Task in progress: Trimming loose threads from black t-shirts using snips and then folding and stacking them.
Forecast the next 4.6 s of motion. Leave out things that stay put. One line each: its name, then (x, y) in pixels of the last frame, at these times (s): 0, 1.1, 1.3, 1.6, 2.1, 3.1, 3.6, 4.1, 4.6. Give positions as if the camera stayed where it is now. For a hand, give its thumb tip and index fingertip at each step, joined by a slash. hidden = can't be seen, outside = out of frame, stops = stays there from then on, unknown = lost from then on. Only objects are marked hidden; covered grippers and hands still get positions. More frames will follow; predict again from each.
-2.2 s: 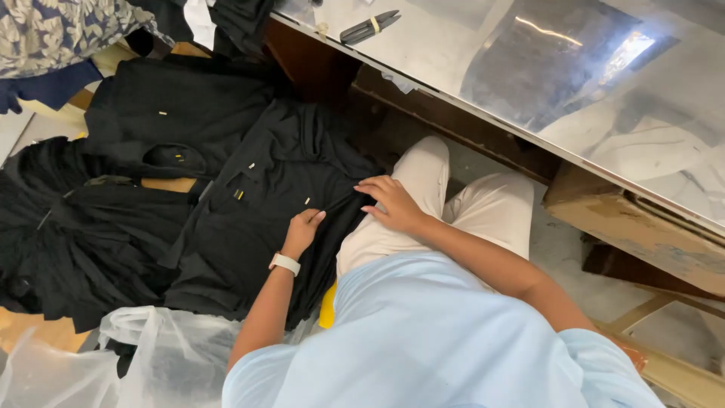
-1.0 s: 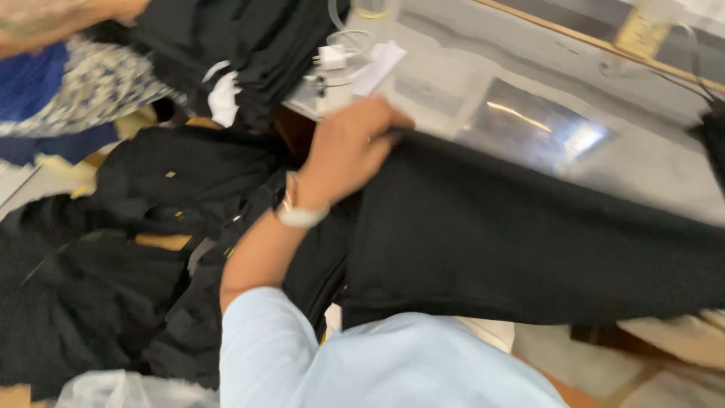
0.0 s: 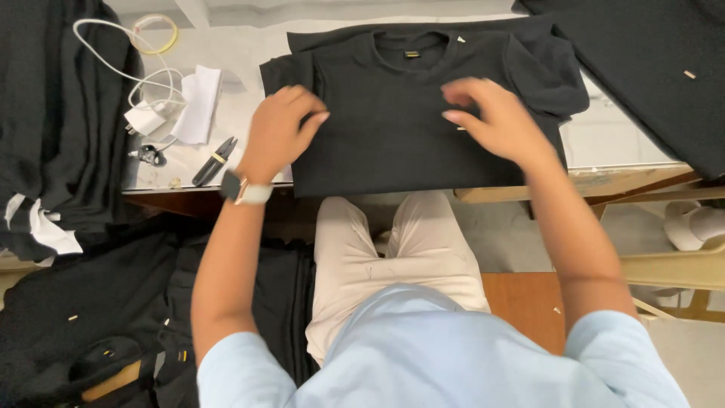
black thread snips: (215, 162) (215, 162) (215, 162) (215, 162) (258, 134) (357, 66) (358, 66) (359, 63) (344, 54)
left hand: (325, 115)/(322, 114) (367, 49)/(359, 33) (386, 60)/(381, 54) (377, 52)/(373, 65) (241, 128)/(222, 119) (367, 66)/(349, 69) (366, 66)/(348, 67) (365, 63)/(351, 61) (346, 58)/(349, 57)
right hand: (447, 115)/(446, 92) (391, 72)/(401, 16) (388, 71)/(396, 20) (390, 73)/(387, 27) (388, 77)/(386, 29) (385, 81)/(379, 35) (384, 81)/(378, 36) (383, 81)/(377, 37) (381, 85)/(376, 41)

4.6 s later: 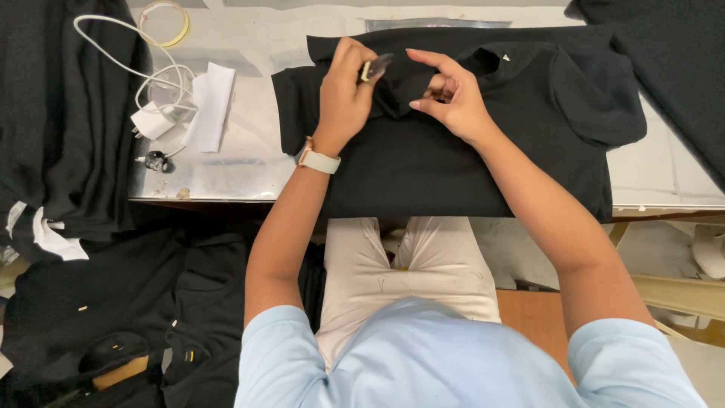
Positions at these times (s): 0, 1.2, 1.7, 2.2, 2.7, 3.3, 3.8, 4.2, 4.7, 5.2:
black thread snips: (373, 68) (384, 98) (383, 86) (389, 89) (374, 76) (379, 76) (385, 78) (389, 85) (384, 79) (382, 77)
left hand: (375, 73)/(378, 71) (403, 95)/(401, 101) (397, 91)/(378, 84) (401, 92)/(381, 87) (380, 90)/(370, 76) (393, 81)/(373, 74) (399, 82)/(376, 79) (403, 86)/(379, 85) (398, 81)/(375, 78) (394, 80)/(373, 77)
right hand: (411, 101)/(410, 52) (401, 102)/(395, 86) (424, 77)/(418, 82) (424, 80)/(420, 85) (415, 89)/(424, 46) (417, 86)/(427, 43) (415, 87)/(424, 46) stops

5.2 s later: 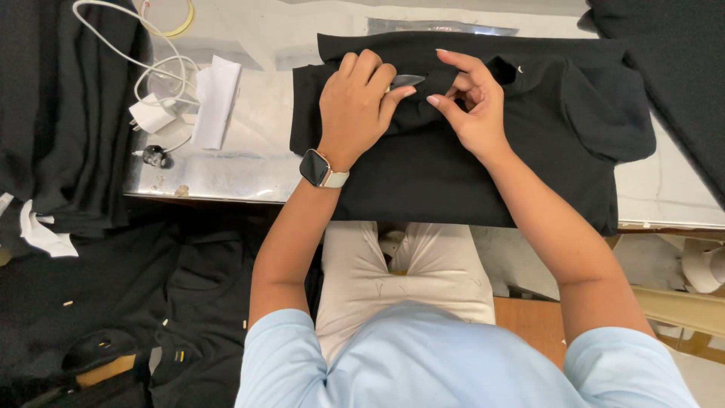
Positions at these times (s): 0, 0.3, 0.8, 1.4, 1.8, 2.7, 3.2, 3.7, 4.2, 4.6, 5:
black t-shirt: (453, 142) (452, 141) (453, 141) (459, 142) (461, 139) (455, 142) (453, 146) (458, 161) (449, 158) (469, 140) (453, 124)
black thread snips: (402, 82) (406, 87) (407, 79) (386, 53) (369, 60) (353, 52) (346, 48) (366, 56) (319, 148) (353, 78) (407, 18)
left hand: (412, 85)/(389, 80) (419, 92)/(394, 83) (416, 85)/(394, 75) (389, 60)/(375, 66) (387, 73)/(361, 73) (367, 49)/(364, 57) (331, 58)/(340, 53) (350, 64)/(360, 60) (320, 157)/(314, 154) (364, 88)/(359, 73) (413, 32)/(401, 23)
right hand: (431, 93)/(441, 53) (429, 95)/(439, 55) (430, 94)/(439, 53) (434, 93)/(441, 57) (438, 86)/(448, 48) (440, 87)/(449, 46) (438, 104)/(431, 77) (418, 128)/(411, 123) (421, 116)/(415, 109) (576, 4)/outside (490, 50)/(503, 39)

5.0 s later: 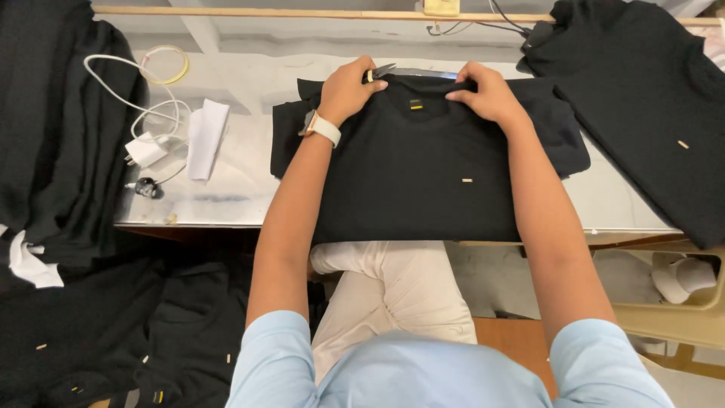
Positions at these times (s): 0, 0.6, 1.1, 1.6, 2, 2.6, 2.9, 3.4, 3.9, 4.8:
black thread snips: (377, 73) (374, 80) (393, 93) (419, 111) (434, 122) (415, 101) (419, 98) (415, 91) (382, 72) (414, 86)
left hand: (384, 84)/(373, 77) (382, 88)/(368, 87) (445, 97)/(428, 125) (450, 109)/(436, 113) (444, 102)/(447, 110) (439, 92)/(441, 98) (438, 101)/(439, 99) (430, 87)/(420, 98) (405, 68)/(403, 75) (428, 92)/(414, 81)
right hand: (450, 97)/(459, 87) (466, 106)/(463, 80) (457, 114)/(456, 90) (466, 121)/(460, 93) (457, 123)/(450, 98) (462, 125)/(452, 99) (464, 122)/(455, 97) (446, 114)/(452, 91) (448, 115)/(448, 109) (446, 115)/(451, 109)

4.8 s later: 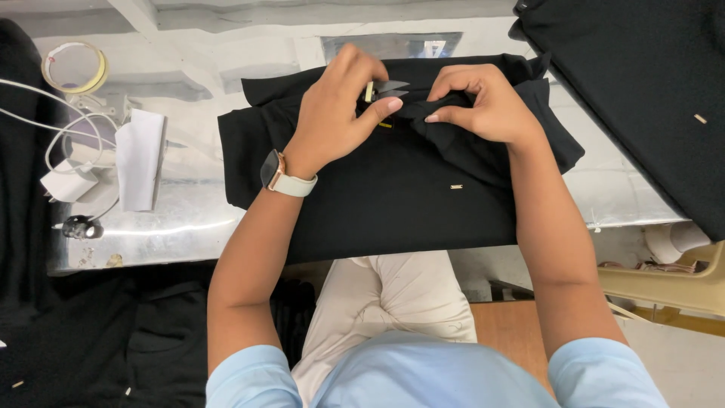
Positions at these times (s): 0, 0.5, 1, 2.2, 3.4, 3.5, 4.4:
black thread snips: (382, 90) (394, 107) (402, 107) (399, 105) (397, 103) (400, 107) (364, 62)
left hand: (400, 99)/(382, 80) (405, 112)/(385, 106) (413, 114)/(399, 104) (414, 115)/(398, 97) (408, 108)/(394, 100) (410, 113)/(397, 103) (385, 72)/(360, 66)
right hand: (426, 117)/(431, 110) (428, 115)/(433, 113) (428, 117)/(435, 114) (425, 124)/(432, 118) (425, 124)/(431, 118) (425, 125)/(430, 118) (434, 101)/(439, 95)

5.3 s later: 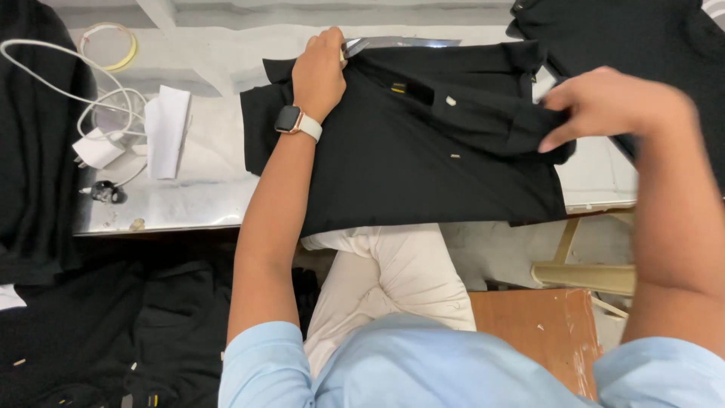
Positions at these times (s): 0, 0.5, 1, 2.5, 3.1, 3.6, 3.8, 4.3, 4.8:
black t-shirt: (413, 138) (416, 138) (419, 139) (406, 150) (397, 142) (398, 145) (395, 145) (399, 143) (407, 141)
black thread snips: (351, 49) (275, 55) (176, 164) (189, 151) (189, 151) (189, 151) (189, 151) (187, 139) (406, 173)
left hand: (334, 57)/(336, 57) (281, 67)/(262, 60) (251, 135)/(242, 118) (357, 154)/(344, 137) (389, 182)/(386, 163) (378, 176)/(376, 176) (366, 174)/(365, 162) (184, 147)/(167, 148) (397, 171)/(395, 152)
right hand: (544, 145)/(564, 122) (570, 134)/(580, 140) (573, 125)/(592, 115) (455, 168)/(447, 163) (398, 170)/(389, 161) (423, 163)/(420, 166) (432, 157)/(429, 160) (440, 156)/(438, 155) (441, 162)/(441, 162)

